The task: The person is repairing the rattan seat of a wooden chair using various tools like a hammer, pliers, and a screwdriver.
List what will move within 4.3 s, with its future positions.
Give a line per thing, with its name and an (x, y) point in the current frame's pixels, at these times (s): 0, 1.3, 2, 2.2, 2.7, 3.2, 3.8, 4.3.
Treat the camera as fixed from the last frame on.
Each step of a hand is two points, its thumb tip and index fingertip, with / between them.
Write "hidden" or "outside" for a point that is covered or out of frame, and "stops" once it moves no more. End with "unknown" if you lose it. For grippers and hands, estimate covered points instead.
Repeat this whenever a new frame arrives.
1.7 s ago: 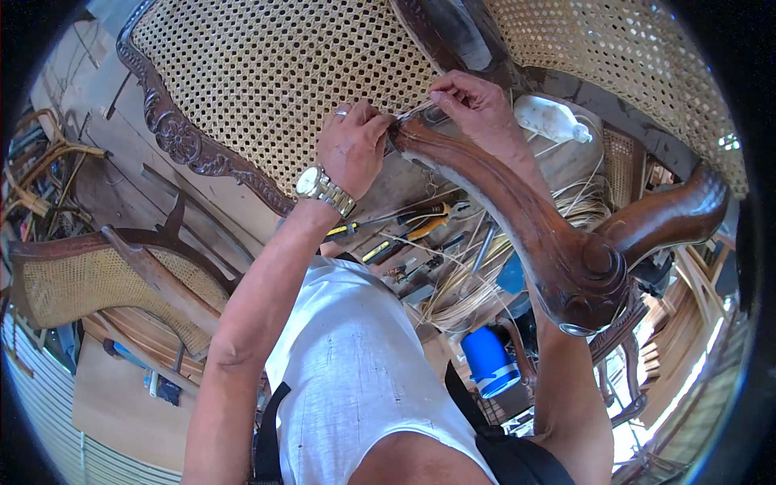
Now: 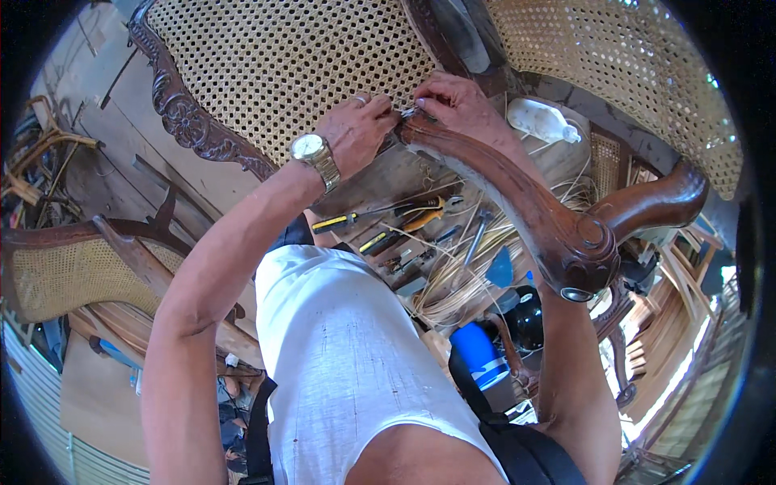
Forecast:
left hand: (378, 134)/(391, 121) (395, 155)/(396, 119) stops
right hand: (422, 103)/(419, 97) (442, 77)/(441, 71) (437, 98)/(433, 90) (431, 104)/(426, 94) stops

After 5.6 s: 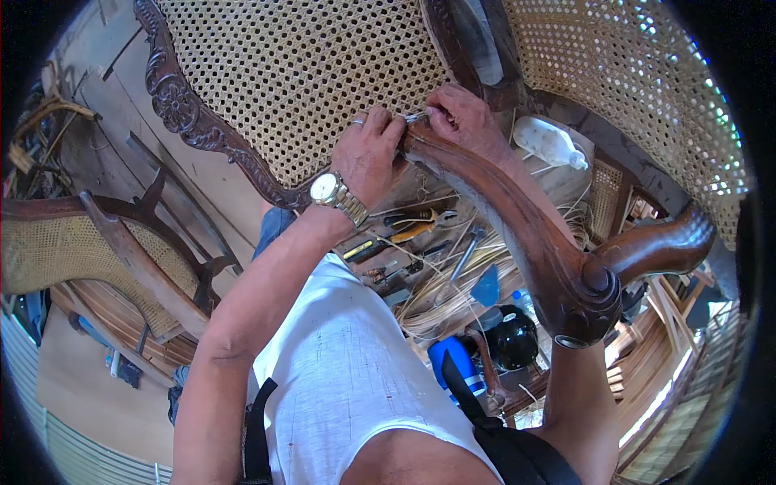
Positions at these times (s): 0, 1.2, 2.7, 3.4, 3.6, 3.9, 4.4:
thin rattan strip: (415, 116) (414, 118) (415, 119) (418, 115) (422, 113) (414, 113) (389, 129)
left hand: (399, 160)/(401, 123) (399, 161)/(403, 124) (398, 161)/(403, 124) (401, 160)/(403, 123) (400, 155)/(404, 120) (397, 150)/(402, 122) (366, 158)/(373, 137)
right hand: (431, 110)/(433, 103) (434, 120)/(430, 107) (433, 127)/(428, 113) (436, 124)/(429, 103) (445, 119)/(441, 100) (432, 109)/(428, 92) (464, 114)/(468, 106)

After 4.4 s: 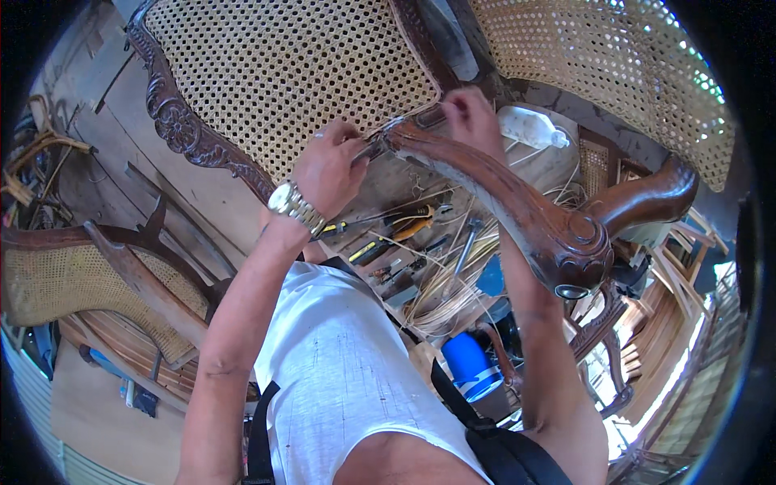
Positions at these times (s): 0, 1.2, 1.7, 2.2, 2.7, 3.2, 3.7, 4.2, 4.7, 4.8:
thin rattan strip: (378, 133) (365, 230) (357, 150) (369, 141) (367, 140) (381, 132) (392, 127) (392, 126) stops
left hand: (361, 162)/(364, 141) (303, 200)/(305, 191) (343, 153)/(348, 145) (336, 158)/(345, 153) (344, 150)/(350, 145) (339, 162)/(350, 156) (342, 165)/(358, 147) (342, 164)/(354, 150) (338, 159)/(347, 147) (339, 159)/(346, 146)
right hand: (446, 111)/(449, 104) (391, 261)/(388, 254) (422, 216)/(427, 218) (342, 250)/(357, 239) (327, 190)/(369, 157) (371, 209)/(398, 191) (418, 112)/(429, 106) (400, 116)/(409, 105) stops

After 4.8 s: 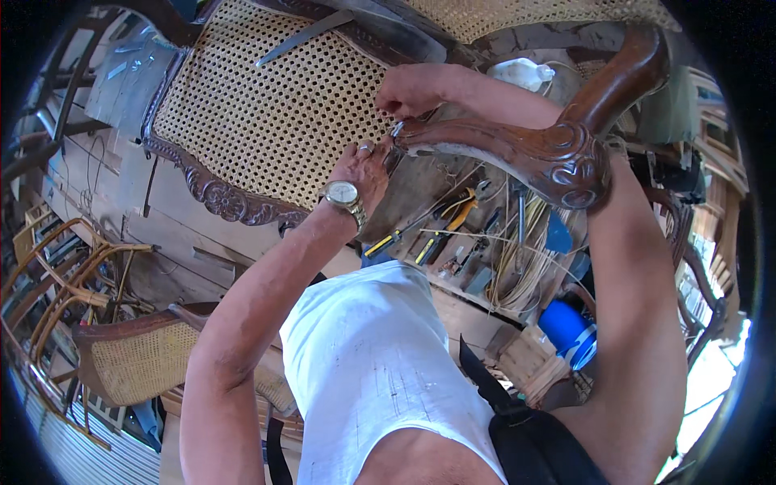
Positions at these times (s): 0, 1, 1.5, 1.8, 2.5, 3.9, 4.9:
right hand: (401, 116)/(400, 110) (403, 118)/(405, 103) (397, 120)/(394, 101) (406, 111)/(402, 93) (406, 101)/(402, 81) (412, 94)/(420, 78) (420, 95)/(443, 79)

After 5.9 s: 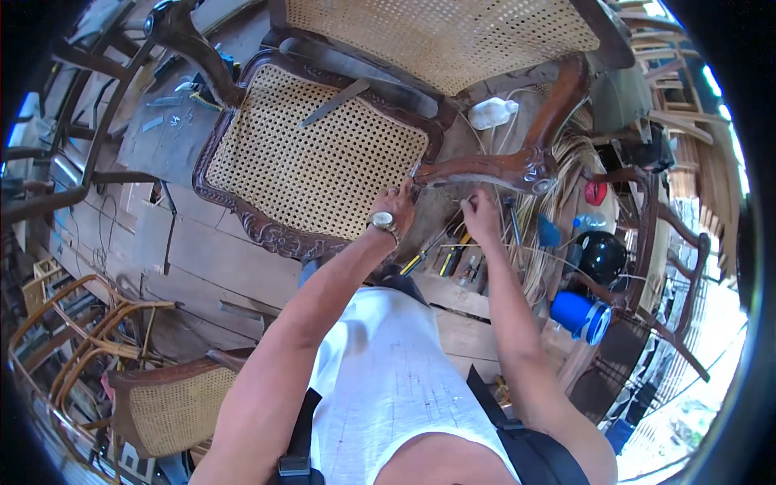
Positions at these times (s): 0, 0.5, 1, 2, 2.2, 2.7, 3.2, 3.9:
thin rattan strip: (415, 170) (410, 173) (411, 174) (407, 181) (407, 183) (409, 181) stops
left hand: (403, 211)/(404, 205) (399, 215)/(398, 209) (402, 216)/(398, 217) (369, 235)/(367, 230) (401, 221)/(401, 217) (405, 220)/(406, 216) (403, 213)/(404, 206) (402, 180)/(396, 177)
right hand: (465, 202)/(470, 194) (457, 210)/(460, 201) (427, 181)/(420, 163) (422, 182)/(411, 171) stops

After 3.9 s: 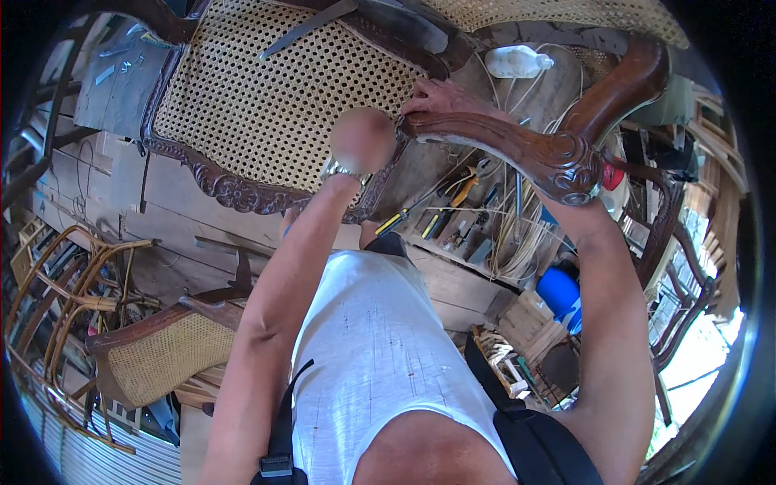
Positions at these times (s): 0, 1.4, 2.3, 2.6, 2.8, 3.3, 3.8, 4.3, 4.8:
thin rattan strip: (400, 121) (395, 112) (392, 135) (396, 127) (392, 132) (389, 137) (392, 135) (393, 128) (391, 125)
left hand: (389, 123)/(383, 118) (388, 123)/(381, 114) (376, 134)/(376, 128) (387, 134)/(383, 131) (386, 140)/(379, 138) (372, 146)/(369, 138) (383, 142)/(373, 142) (425, 178)/(421, 175) (430, 174)/(418, 164)

